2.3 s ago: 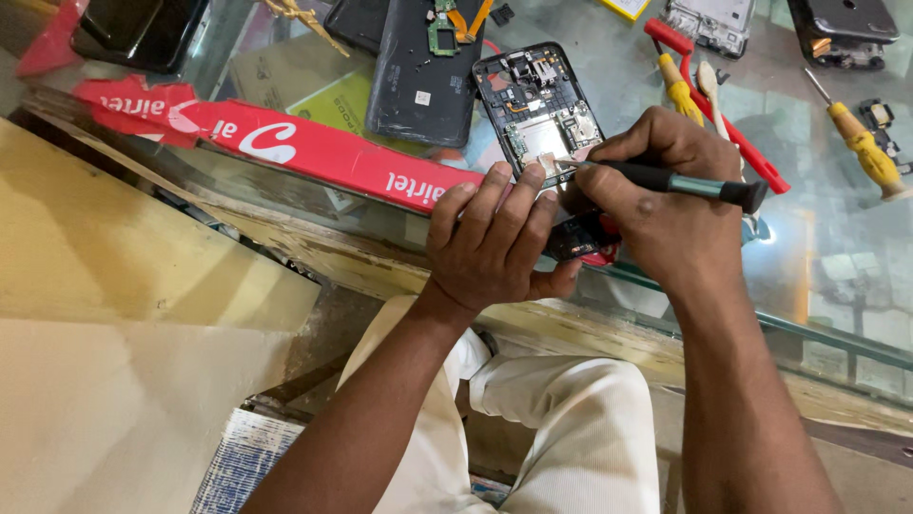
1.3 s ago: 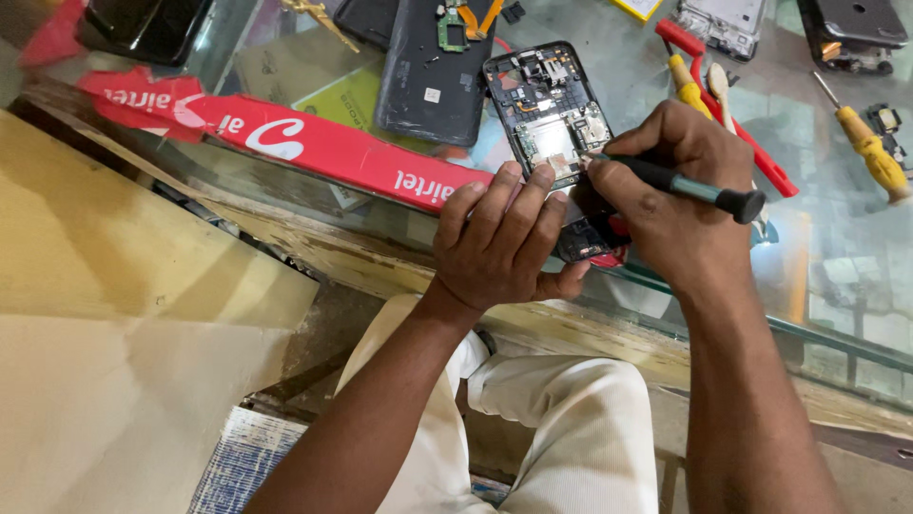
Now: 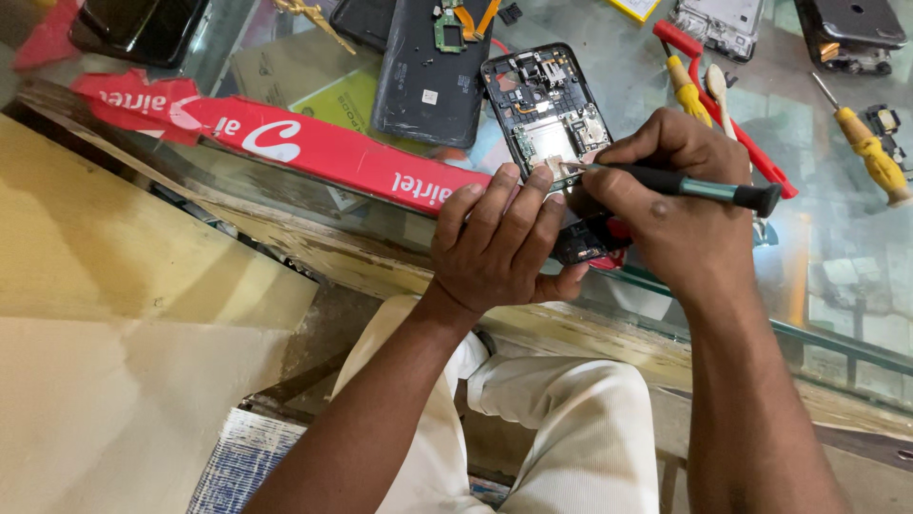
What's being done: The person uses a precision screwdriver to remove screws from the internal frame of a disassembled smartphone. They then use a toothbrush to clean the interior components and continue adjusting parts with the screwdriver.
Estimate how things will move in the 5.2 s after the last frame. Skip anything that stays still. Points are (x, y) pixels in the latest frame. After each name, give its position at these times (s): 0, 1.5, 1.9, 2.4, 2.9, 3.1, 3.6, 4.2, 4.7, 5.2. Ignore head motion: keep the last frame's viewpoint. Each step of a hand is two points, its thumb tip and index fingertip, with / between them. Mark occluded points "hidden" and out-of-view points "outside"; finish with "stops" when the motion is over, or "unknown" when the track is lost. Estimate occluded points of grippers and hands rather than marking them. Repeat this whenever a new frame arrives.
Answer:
black and teal precision screwdriver: (678, 184) (792, 174) (816, 184) (813, 181) (683, 124) (644, 135) (632, 146) stops
phone circuit board: (578, 153) (581, 169) (587, 167) (586, 163) (480, 257) (502, 300) (494, 267) (540, 63) stops
white toothbrush: (725, 114) (725, 114) (725, 114) (725, 114) (725, 114) (725, 114) (778, 148) (668, 184) (556, 220) (603, 270)
opened smartphone frame: (553, 146) (562, 159) (567, 156) (571, 160) (571, 160) (571, 160) (571, 160) (571, 160) (553, 166) (558, 166)
left hand: (585, 262)/(552, 195) (581, 271)/(553, 205) (562, 222)/(551, 175) (559, 196)/(540, 164) (451, 308)/(438, 252) (463, 337)/(462, 278) (462, 294)/(449, 251) (527, 117)/(541, 77) (505, 105)/(534, 73) (508, 107)/(535, 76)
right hand: (598, 172)/(614, 172) (823, 138)/(747, 150) (755, 133)/(770, 138) (738, 130)/(764, 122) (664, 159)/(692, 200) (672, 171)/(700, 185) (772, 195)/(796, 201) (664, 231)/(665, 198) (620, 231)/(618, 197) (688, 296)/(658, 271)

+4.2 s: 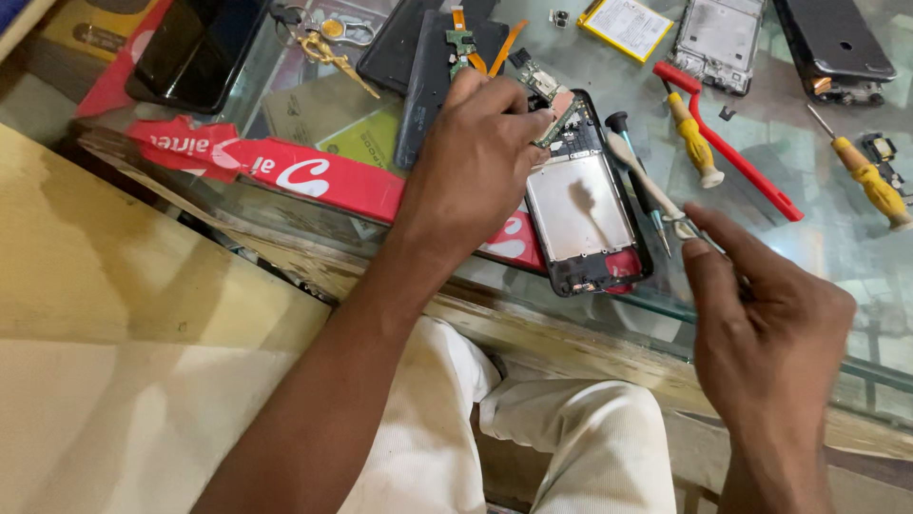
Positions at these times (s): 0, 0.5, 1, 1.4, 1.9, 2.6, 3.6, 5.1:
phone circuit board: (549, 103) (549, 102) (548, 101) (549, 101) (546, 100) (546, 103) (546, 109) (583, 209)
white toothbrush: (675, 217) (570, 255) (615, 297) (692, 261) (664, 279) (586, 282) (686, 173) (708, 174)
opened smartphone frame: (583, 193) (565, 197) (569, 197) (569, 197) (567, 198) (566, 198) (566, 198) (576, 195)
left hand: (538, 152)/(551, 116) (517, 141)/(544, 112) (520, 142)/(545, 114) (514, 140)/(544, 113) (515, 140)/(546, 110) (513, 140)/(543, 114) (522, 137)/(542, 111) (545, 244)/(548, 199)
right hand: (672, 258)/(672, 226) (630, 258)/(627, 226) (698, 319)/(668, 295) (699, 305)/(673, 275) (724, 334)/(700, 301) (658, 289)/(651, 250) (720, 220)/(710, 181) (692, 213)/(681, 181)

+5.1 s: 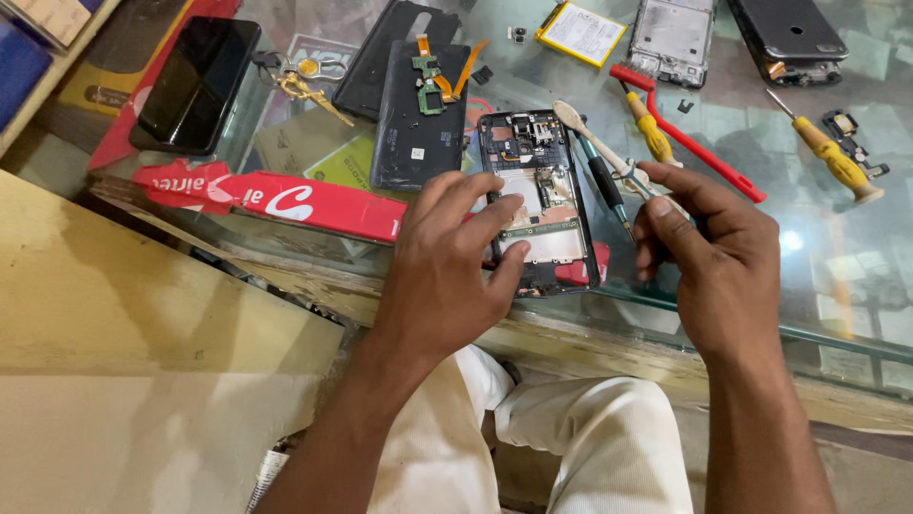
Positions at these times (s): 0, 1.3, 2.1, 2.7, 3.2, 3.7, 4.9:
black and teal precision screwdriver: (603, 180) (603, 180) (603, 180) (629, 157) (618, 140) (706, 130) (647, 257)
phone circuit board: (549, 210) (553, 208) (559, 196) (560, 195) (559, 194) (559, 192) (567, 185)
white toothbrush: (622, 167) (671, 157) (638, 154) (596, 120) stops
opened smartphone frame: (538, 197) (543, 197) (548, 188) (549, 188) (549, 187) (549, 187) (551, 179)
left hand: (518, 245)/(516, 203) (497, 211)/(514, 190) (499, 211)/(525, 194) (500, 212)/(524, 194) (498, 213)/(524, 196) (499, 212)/(526, 195) (518, 211)/(532, 196)
right hand: (656, 204)/(644, 175) (711, 183)/(718, 161) (638, 197)/(648, 156) (653, 175)/(656, 130) (656, 152)/(621, 105) (650, 125)/(653, 123) (610, 221)/(612, 202)

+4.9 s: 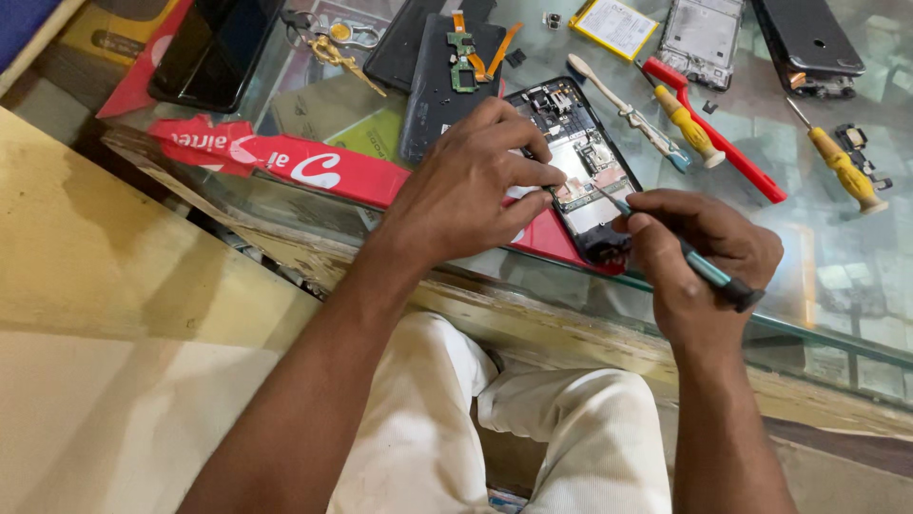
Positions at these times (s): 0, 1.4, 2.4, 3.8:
black and teal precision screwdriver: (676, 248) (636, 251) (634, 250) (628, 255)
left hand: (541, 198)/(557, 183) (543, 208)/(560, 191) (556, 232)/(566, 186) (549, 235)/(557, 191)
right hand: (634, 213)/(637, 196) (606, 232)/(630, 228) (608, 229)/(629, 231) (599, 233)/(625, 233)

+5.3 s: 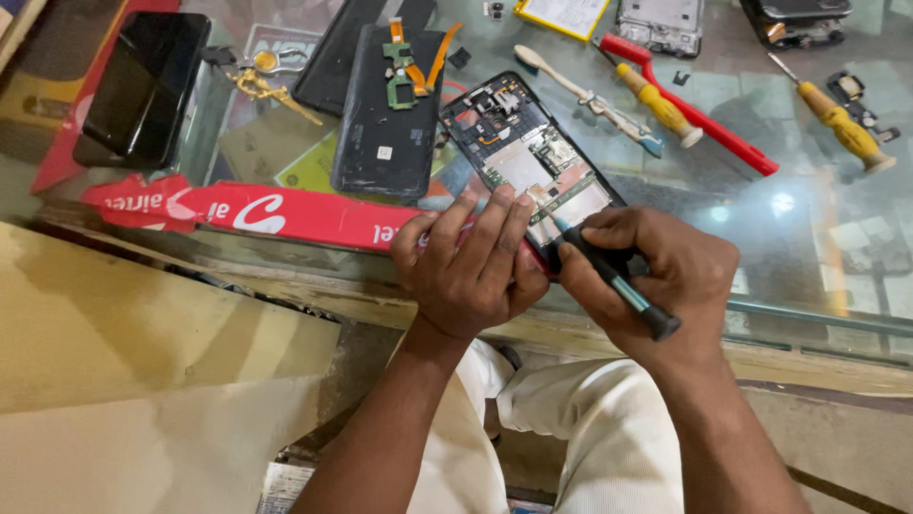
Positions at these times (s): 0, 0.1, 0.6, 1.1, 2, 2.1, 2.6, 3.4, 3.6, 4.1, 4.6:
black and teal precision screwdriver: (605, 271) (597, 262) (603, 271) (600, 256) (600, 265) (588, 260) (593, 264) (598, 263) (591, 263) (595, 263) (594, 270)

